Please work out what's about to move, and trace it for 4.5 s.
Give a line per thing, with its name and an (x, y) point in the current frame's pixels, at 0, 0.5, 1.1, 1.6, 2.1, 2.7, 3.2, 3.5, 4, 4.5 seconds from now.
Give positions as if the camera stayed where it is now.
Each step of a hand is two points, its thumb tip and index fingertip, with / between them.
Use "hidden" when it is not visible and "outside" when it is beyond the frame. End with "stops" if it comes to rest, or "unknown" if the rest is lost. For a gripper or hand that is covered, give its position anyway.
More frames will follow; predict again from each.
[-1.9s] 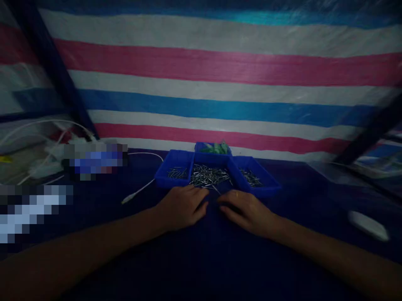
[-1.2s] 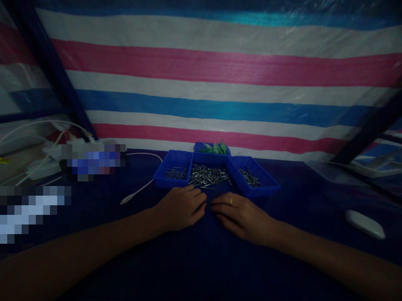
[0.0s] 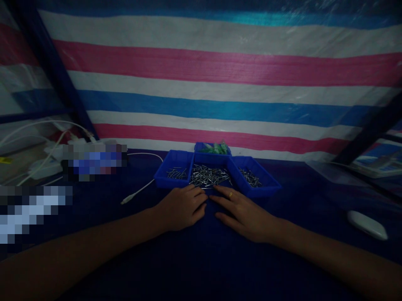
thin silver metal pin: (208, 189) (207, 193) (208, 196) (208, 197) (208, 196) (207, 195) (208, 196) (208, 198) stops

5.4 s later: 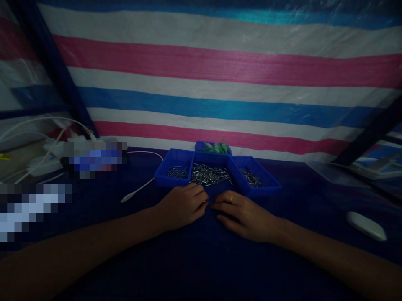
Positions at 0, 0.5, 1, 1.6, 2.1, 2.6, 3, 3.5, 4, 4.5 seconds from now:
thin silver metal pin: (208, 203) (209, 206) (214, 211) (218, 207) (215, 206) (215, 207) (214, 207) (214, 205) stops
left hand: (205, 204)/(205, 203) (206, 209)/(208, 207) (212, 213)/(205, 210) (204, 210)/(203, 210) (206, 206)/(204, 207) (206, 207)/(203, 208) (205, 207)/(201, 209) (208, 207)/(203, 209) stops
right hand: (221, 219)/(207, 209) (220, 221)/(208, 211) (220, 215)/(214, 214) (224, 210)/(223, 214) (223, 210)/(222, 213) (221, 211)/(219, 213) (222, 210)/(220, 213) (222, 207)/(221, 212) stops

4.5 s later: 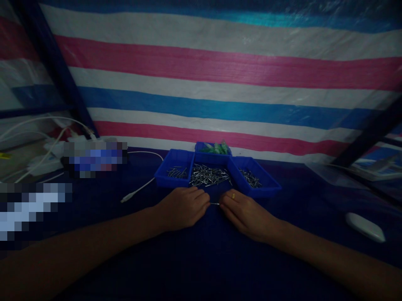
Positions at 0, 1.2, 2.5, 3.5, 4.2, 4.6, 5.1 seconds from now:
left hand: (208, 205)/(203, 207) (208, 219)/(211, 216) (205, 201)/(203, 201) (203, 203)/(204, 199) (204, 202)/(205, 194) (202, 201)/(201, 192) (203, 202)/(201, 195)
right hand: (221, 207)/(221, 212) (218, 218)/(214, 213) (220, 211)/(220, 213) (217, 216)/(208, 199) (217, 215)/(207, 199) unknown

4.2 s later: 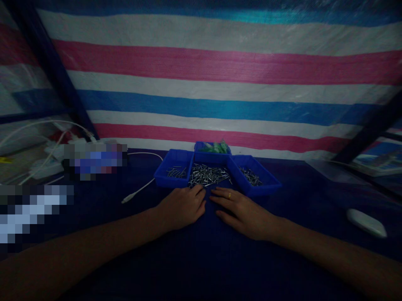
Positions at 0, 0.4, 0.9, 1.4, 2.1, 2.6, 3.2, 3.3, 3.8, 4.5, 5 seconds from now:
thin silver metal pin: hidden hidden hidden (210, 188) (214, 196) (213, 203) (214, 205) (215, 205) (212, 204) stops
left hand: (205, 202)/(206, 194) (203, 201)/(202, 191) (204, 202)/(202, 195) (204, 201)/(207, 192) (206, 206)/(212, 201) (210, 209)/(207, 204) (211, 207)/(215, 205) (211, 209)/(216, 206) (210, 208)/(206, 207) (212, 209)/(215, 207) (209, 211)/(210, 209)

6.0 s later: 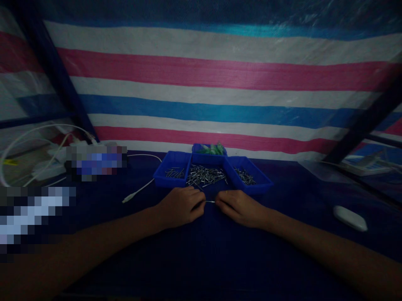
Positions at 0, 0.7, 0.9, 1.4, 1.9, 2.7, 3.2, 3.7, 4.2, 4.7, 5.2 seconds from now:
left hand: (203, 204)/(201, 206) (208, 209)/(209, 205) (209, 208)/(210, 206) (206, 213)/(209, 212) (205, 207)/(206, 205) (203, 204)/(199, 207) (203, 203)/(199, 207) (209, 209)/(208, 202) (208, 215)/(211, 214) (209, 211)/(203, 209) (201, 207)/(199, 210)
right hand: (217, 203)/(221, 211) (218, 208)/(218, 210) (217, 208)/(215, 210) (215, 211)/(213, 212) (216, 207)/(216, 210) (220, 205)/(218, 206) (219, 204)/(217, 205) (218, 204)/(216, 207) (216, 211)/(213, 211) (217, 212)/(216, 214) (220, 207)/(220, 208)

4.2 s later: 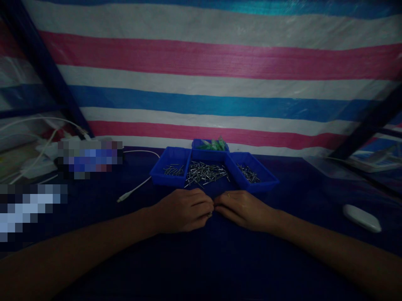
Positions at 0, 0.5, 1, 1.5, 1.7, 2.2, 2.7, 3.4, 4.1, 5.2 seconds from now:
left hand: (209, 215)/(212, 213) (210, 210)/(203, 208) (202, 206)/(200, 209) (205, 203)/(203, 204) (207, 202)/(202, 203) (209, 208)/(210, 206) (209, 212)/(212, 210) (208, 207)/(203, 206) (204, 204)/(202, 205) (206, 200)/(201, 202)
right hand: (218, 210)/(215, 209) (218, 212)/(218, 213) (222, 206)/(221, 207) (222, 205)/(222, 207) (220, 205)/(220, 206) (219, 208)/(216, 209) (218, 210)/(215, 211) (218, 207)/(218, 209) (220, 206)/(221, 208) (219, 201)/(222, 206)

